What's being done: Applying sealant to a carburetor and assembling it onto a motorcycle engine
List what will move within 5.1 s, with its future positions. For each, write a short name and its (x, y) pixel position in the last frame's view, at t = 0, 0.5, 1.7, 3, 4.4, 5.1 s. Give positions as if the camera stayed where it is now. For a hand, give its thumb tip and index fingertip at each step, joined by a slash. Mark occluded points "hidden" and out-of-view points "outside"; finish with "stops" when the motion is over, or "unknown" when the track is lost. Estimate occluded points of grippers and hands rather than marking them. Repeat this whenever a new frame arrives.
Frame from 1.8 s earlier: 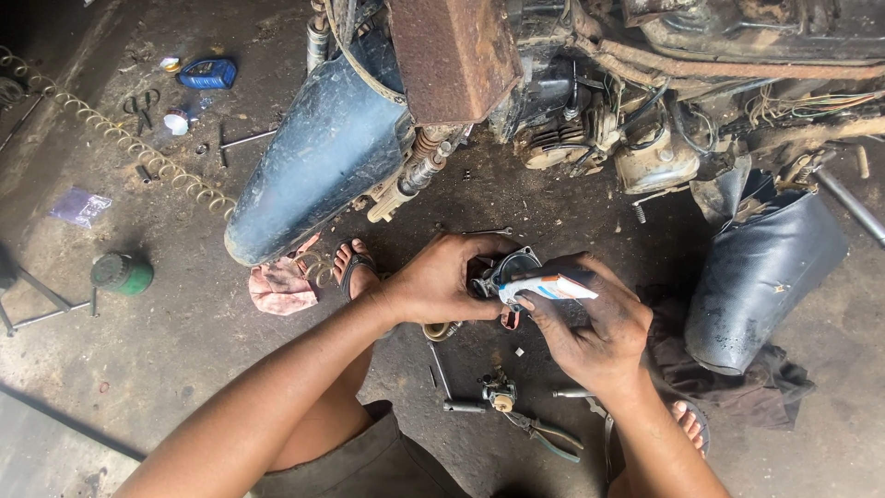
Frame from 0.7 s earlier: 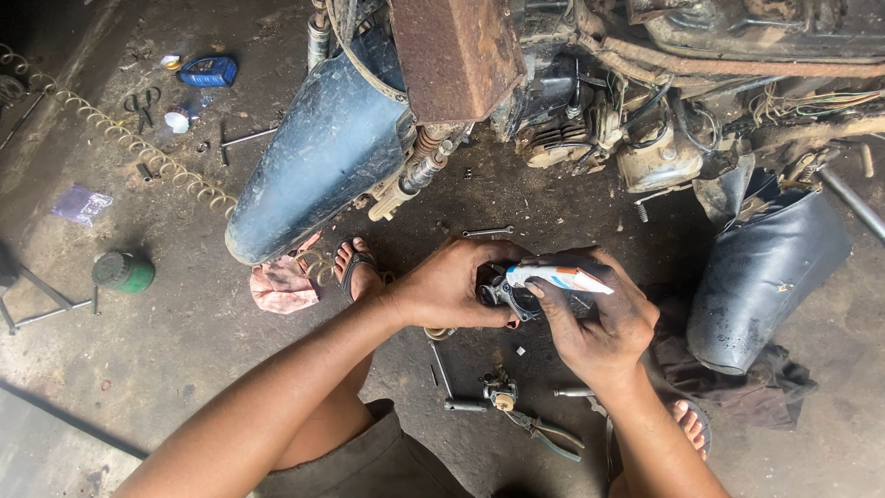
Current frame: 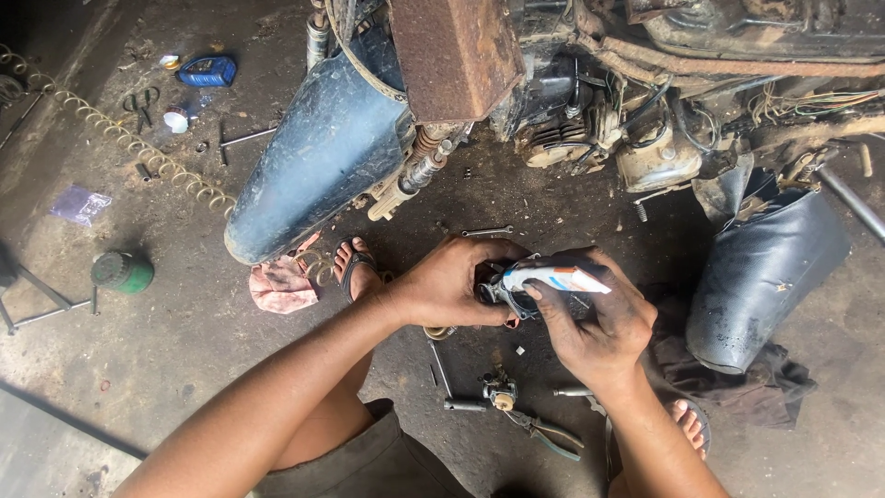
metal carburetor body: (507, 286) (511, 278) (509, 267) (508, 260) (517, 260) (518, 261)
white sealant tube: (557, 279) (560, 280) (561, 285) (579, 274) (562, 287) (569, 285)
left hand: (512, 312)/(531, 259) (506, 306)/(525, 253) (498, 294)/(517, 244) (497, 288)/(515, 237) (505, 291)/(523, 240) (504, 292)/(520, 241)
right hand: (540, 282)/(551, 275) (544, 284)/(553, 279) (542, 286)/(555, 282) (572, 284)/(578, 272) (546, 292)/(553, 279) (549, 288)/(560, 281)

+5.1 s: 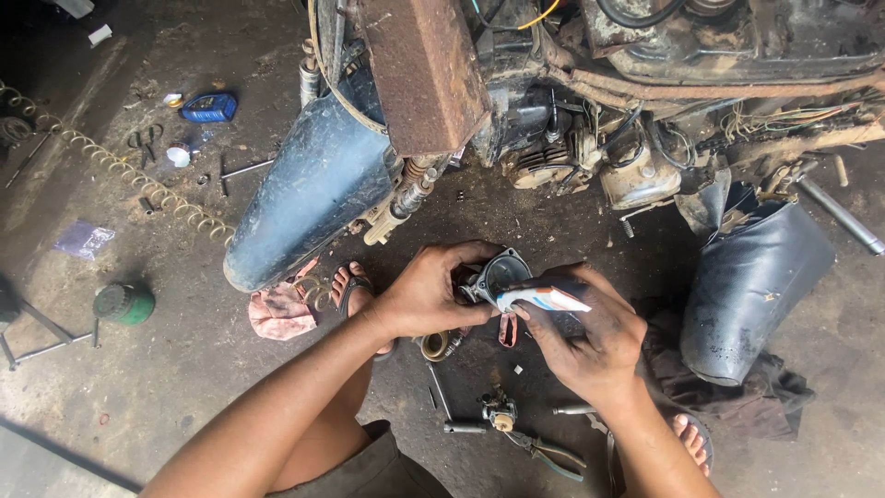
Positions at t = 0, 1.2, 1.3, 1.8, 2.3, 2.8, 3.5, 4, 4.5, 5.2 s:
metal carburetor body: (501, 278) (493, 271) (494, 271) (493, 264) (498, 267) (499, 271) (508, 284) (521, 300) (516, 305) (510, 297)
white sealant tube: (545, 299) (588, 296) (587, 299) (570, 297) (566, 299) (585, 281) (588, 272) (579, 276) (567, 286) (548, 300)
left hand: (488, 308)/(502, 259) (483, 298)/(493, 239) (484, 298)/(494, 239) (486, 294)/(492, 238) (490, 298)/(497, 246) (491, 299)/(498, 250) (500, 312)/(511, 257) (513, 326)/(525, 271) (511, 330)/(524, 285) (510, 323)/(522, 277)
right hand: (526, 302)/(536, 295) (585, 302)/(595, 296) (576, 302)/(591, 293) (556, 296)/(564, 287) (556, 302)/(567, 298) (575, 286)/(586, 282) (568, 270)/(584, 270) (558, 277)/(571, 280) (550, 288)/(560, 281) (536, 298)/(542, 296)

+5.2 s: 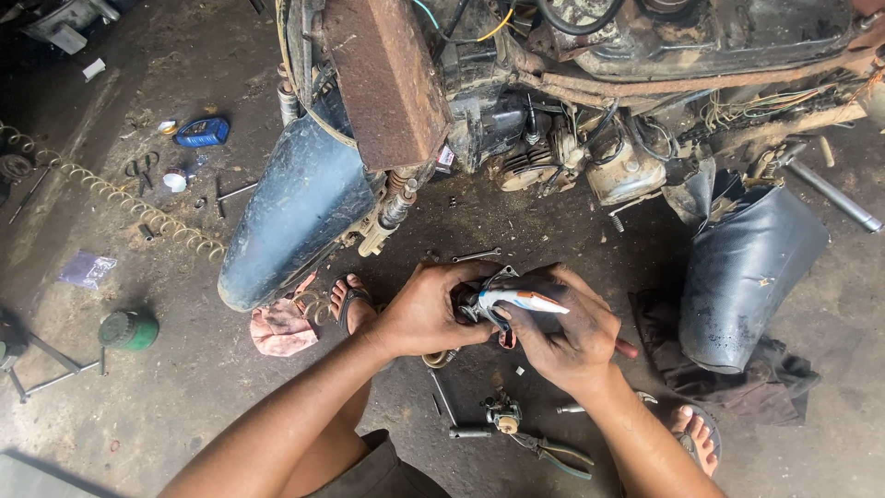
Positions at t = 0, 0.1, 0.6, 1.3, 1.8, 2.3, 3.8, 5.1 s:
metal carburetor body: (491, 299) (491, 299) (490, 297) (497, 291) (493, 260) (484, 301) (477, 333) (466, 328)
white sealant tube: (524, 300) (524, 300) (529, 297) (554, 243) (473, 220) (491, 258) (494, 295) (487, 299)
small white tube cap: (520, 371) (520, 371) (520, 371) (520, 371) (520, 371) hidden (496, 285) hidden
left hand: (492, 325)/(501, 279) (491, 325)/(501, 277) (490, 324)/(499, 273) (491, 325)/(499, 267) (492, 296)/(489, 246) (475, 323)/(493, 276) (465, 354)/(488, 309) (450, 345)/(462, 323)
right hand: (512, 299)/(517, 297) (511, 302)/(516, 295) (518, 297)/(525, 292) (550, 255)/(561, 245) (527, 279)/(518, 291) (511, 370)/(522, 358) (500, 296)/(503, 291) (483, 289)/(506, 314)

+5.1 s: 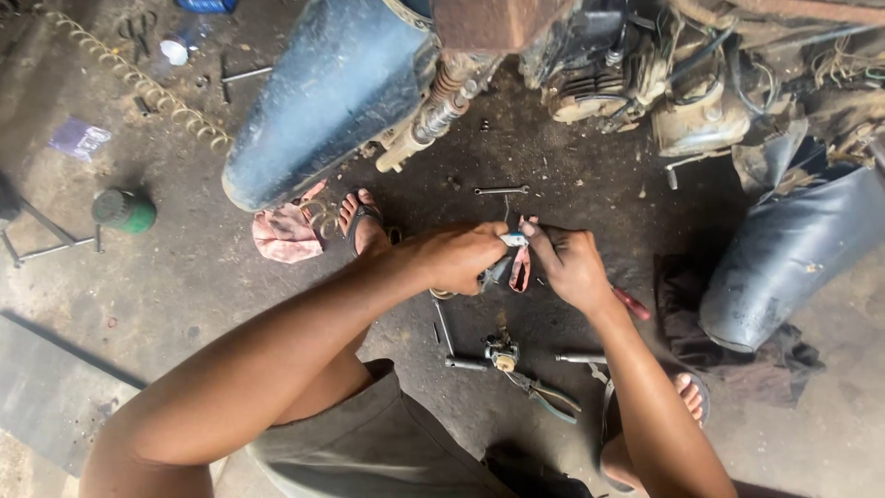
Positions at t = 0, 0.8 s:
white sealant tube: (513, 239) (578, 315)
left hand: (474, 284)/(490, 263) (487, 272)/(514, 238)
right hand: (525, 229)/(543, 261) (563, 293)/(589, 302)

